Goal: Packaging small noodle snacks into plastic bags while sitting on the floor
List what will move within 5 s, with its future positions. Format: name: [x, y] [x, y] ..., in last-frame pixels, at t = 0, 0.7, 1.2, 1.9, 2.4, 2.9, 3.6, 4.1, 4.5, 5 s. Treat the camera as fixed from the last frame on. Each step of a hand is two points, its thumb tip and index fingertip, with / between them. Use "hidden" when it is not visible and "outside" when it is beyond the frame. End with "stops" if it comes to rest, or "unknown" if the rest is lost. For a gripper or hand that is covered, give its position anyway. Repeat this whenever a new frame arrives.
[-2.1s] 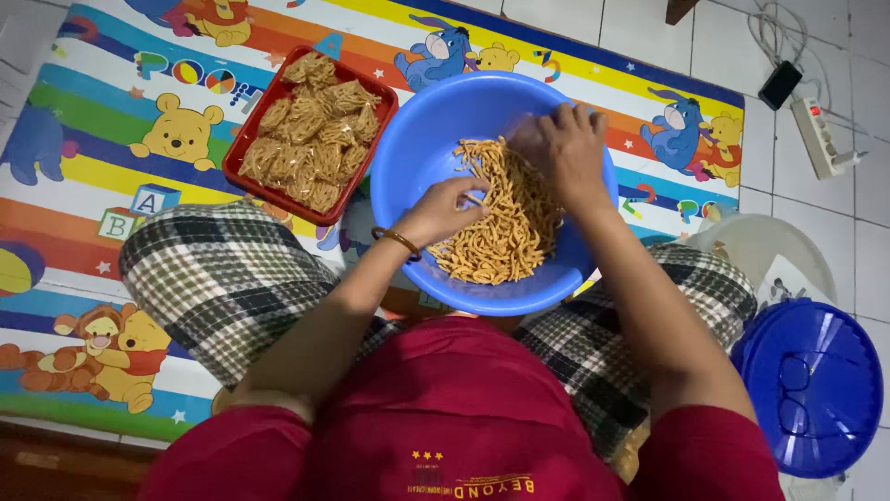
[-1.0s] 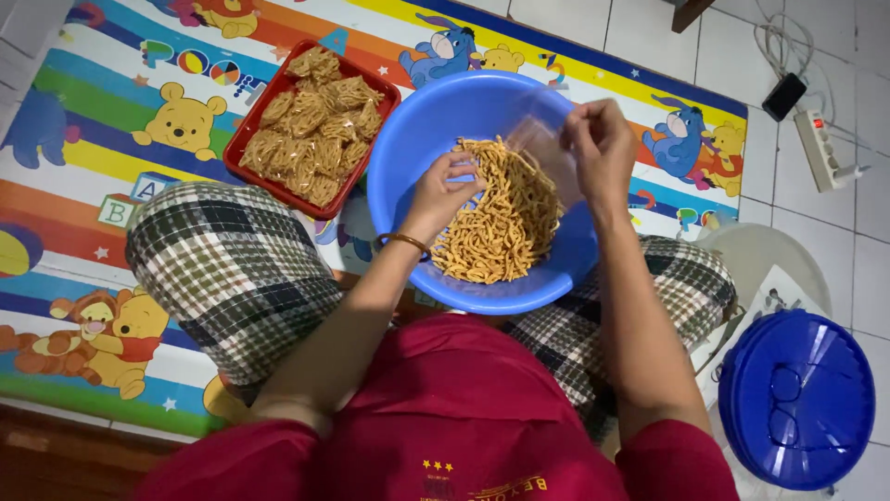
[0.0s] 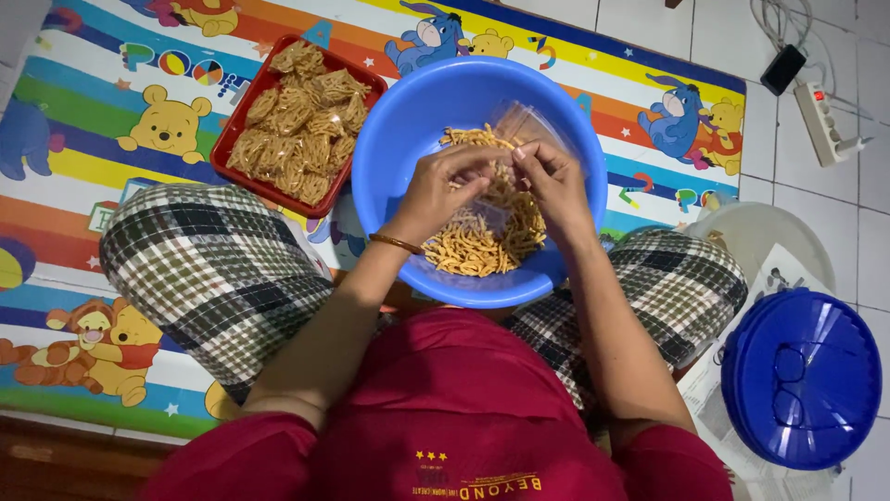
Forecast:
small clear plastic bag: [484, 199] [460, 181] [454, 175] [456, 172] [484, 188] [491, 182] [495, 186] [497, 194] [492, 178] [496, 187]
handful of noodle snack sticks: hidden hidden hidden [485, 219] [546, 159] [530, 161] [529, 161] [542, 164] [529, 186] [517, 172]
left hand: [490, 181]/[507, 149] [473, 139]/[457, 170] [438, 165]/[453, 161] [441, 171]/[459, 159] [474, 194]/[481, 180] [480, 187]/[491, 170] [489, 201]/[495, 185] [495, 205]/[498, 187] [487, 186]/[498, 160] [492, 202]/[498, 175]
right hand: [518, 151]/[513, 164] [527, 178]/[521, 174] [467, 240]/[464, 211] [471, 245]/[482, 214] [524, 174]/[537, 161] [512, 180]/[528, 167] [515, 170]/[528, 160] [523, 160]/[545, 154] [505, 183]/[518, 173] [512, 172]/[521, 166]

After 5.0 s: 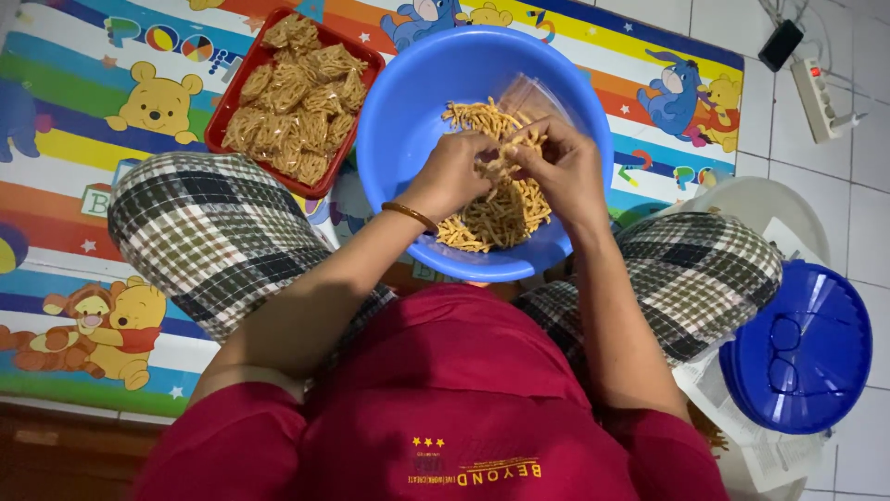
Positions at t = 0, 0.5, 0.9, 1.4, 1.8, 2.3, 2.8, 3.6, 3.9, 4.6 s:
small clear plastic bag: [494, 167] [488, 163] [489, 165] [491, 167] [490, 154] [487, 157] [485, 143] [481, 135] [489, 134] [492, 137]
handful of noodle snack sticks: [516, 150] [495, 157] [494, 161] [490, 155] [487, 150] [481, 133] [479, 143] [476, 136] stops
left hand: [489, 183]/[496, 155] [487, 171]/[496, 147] [486, 173]/[501, 142] [492, 174]/[504, 142] [480, 162]/[501, 134] [492, 144]/[494, 124] [466, 124]/[485, 119] [460, 108]/[475, 111] [474, 131]/[478, 114] [470, 145]/[470, 111]
right hand: [510, 151]/[519, 144] [505, 167]/[499, 147] [498, 173]/[498, 153] [494, 159]/[488, 159] [515, 157]/[514, 135] [491, 170]/[490, 160] [518, 141]/[523, 128] [492, 193]/[496, 162] [494, 173]/[488, 164] [562, 142]/[573, 124]

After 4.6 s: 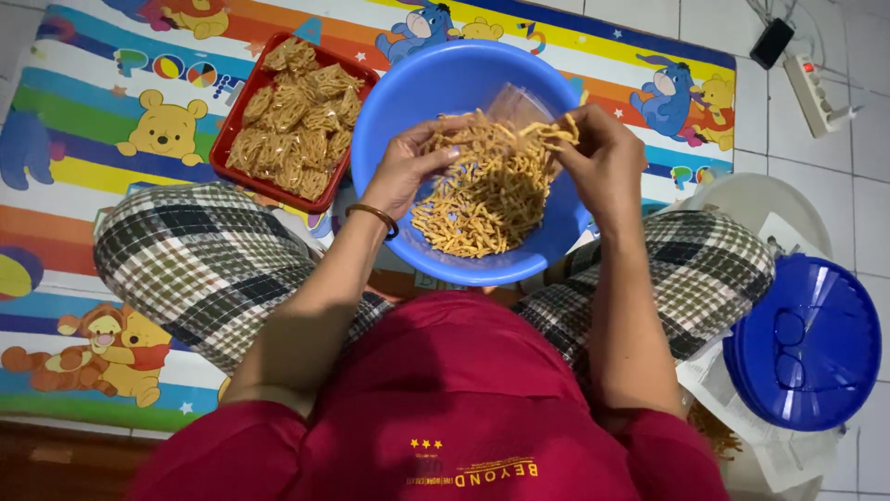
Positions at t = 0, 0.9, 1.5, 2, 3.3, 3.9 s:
small clear plastic bag: [480, 145] [479, 150] [481, 154] [472, 150] [466, 133] [462, 147]
left hand: [458, 154]/[457, 121] [472, 169]/[474, 129] [476, 173]/[478, 139] [448, 135]/[466, 118] [456, 150]/[454, 119] [447, 149]/[449, 130]
right hand: [549, 146]/[558, 128] [521, 148]/[519, 130] [509, 148]/[522, 118] [550, 121]/[559, 107] [502, 194]/[508, 174] [551, 132]/[562, 120]

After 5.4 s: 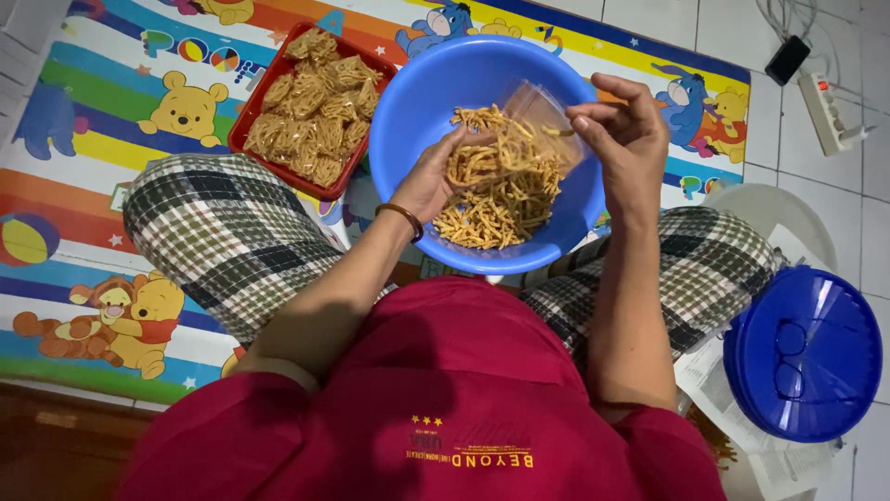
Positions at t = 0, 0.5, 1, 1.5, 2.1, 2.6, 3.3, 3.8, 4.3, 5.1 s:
small clear plastic bag: [487, 159] [482, 160] [477, 130] [480, 137] [490, 147] [488, 148] [479, 132] [489, 136] [492, 146] [494, 157]
left hand: [460, 128]/[492, 139] [466, 135]/[489, 140] [477, 144]/[474, 108] [483, 160]/[470, 121] [490, 173]/[482, 134] [488, 175]/[494, 126] [484, 157]/[474, 117] [485, 166]/[477, 122] [490, 175]/[487, 135] [494, 187]/[497, 143]
right hand: [575, 123]/[599, 79] [517, 146]/[531, 97] [529, 208]/[523, 185] [548, 150]/[551, 141] [564, 122]/[558, 117] [526, 130]/[534, 86] [522, 186]/[519, 168] [589, 125]/[599, 116] [528, 141]/[534, 124] [527, 145]/[539, 127]

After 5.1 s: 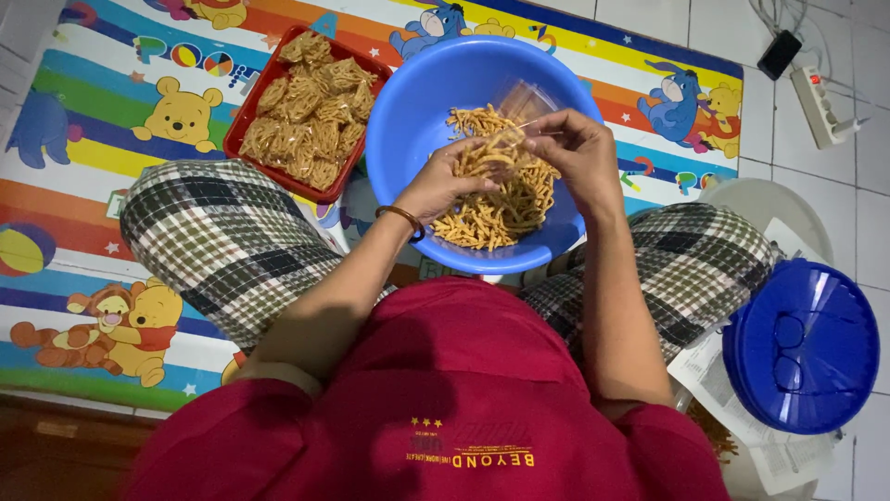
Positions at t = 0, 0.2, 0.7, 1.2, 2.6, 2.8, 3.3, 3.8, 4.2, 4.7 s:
small clear plastic bag: [488, 159] [484, 157] [477, 140] [481, 150] [469, 133] [473, 134] [488, 149] [484, 151] [467, 137] [469, 134]
left hand: [489, 188]/[491, 144] [493, 186]/[497, 139] [480, 169]/[475, 123] [464, 128]/[480, 119] [473, 150]/[465, 113] [476, 158]/[466, 120] [493, 174]/[489, 133] [488, 173]/[492, 132] [476, 158]/[467, 121] [477, 154]/[468, 128]
right hand: [521, 146]/[533, 128] [510, 146]/[520, 131] [531, 170]/[529, 156] [570, 119]/[580, 105] [514, 203]/[517, 194] [535, 158]/[534, 146] [537, 130]/[539, 119] [552, 113]/[555, 90] [546, 163]/[539, 151] [553, 147]/[548, 141]

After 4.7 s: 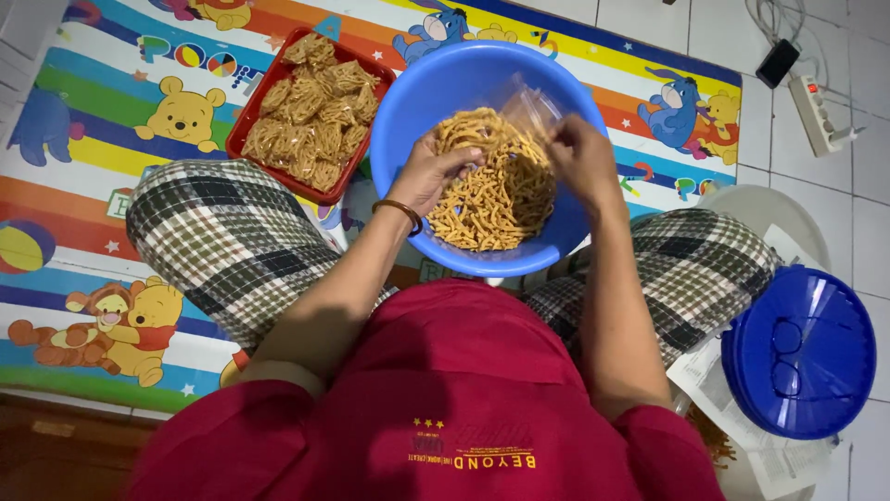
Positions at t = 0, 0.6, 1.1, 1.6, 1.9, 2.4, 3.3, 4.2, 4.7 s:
small clear plastic bag: [470, 135] [488, 151] [486, 149] [478, 144] [463, 128] [464, 134] [455, 113] [487, 149] [469, 132]
left hand: [477, 155]/[469, 129] [491, 178]/[483, 140] [497, 174]/[491, 123] [479, 154]/[481, 128] [457, 129]/[464, 104] [439, 114]/[461, 95] [449, 125]/[442, 113] [491, 170]/[490, 135] [474, 148]/[472, 121]
right hand: [553, 149]/[548, 143] [527, 133]/[536, 123] [519, 136]/[533, 116] [530, 117]/[519, 98] [553, 113]/[550, 97] [521, 134]/[536, 128] [553, 129]/[550, 124] [519, 144]/[531, 131] [583, 94]/[546, 107]

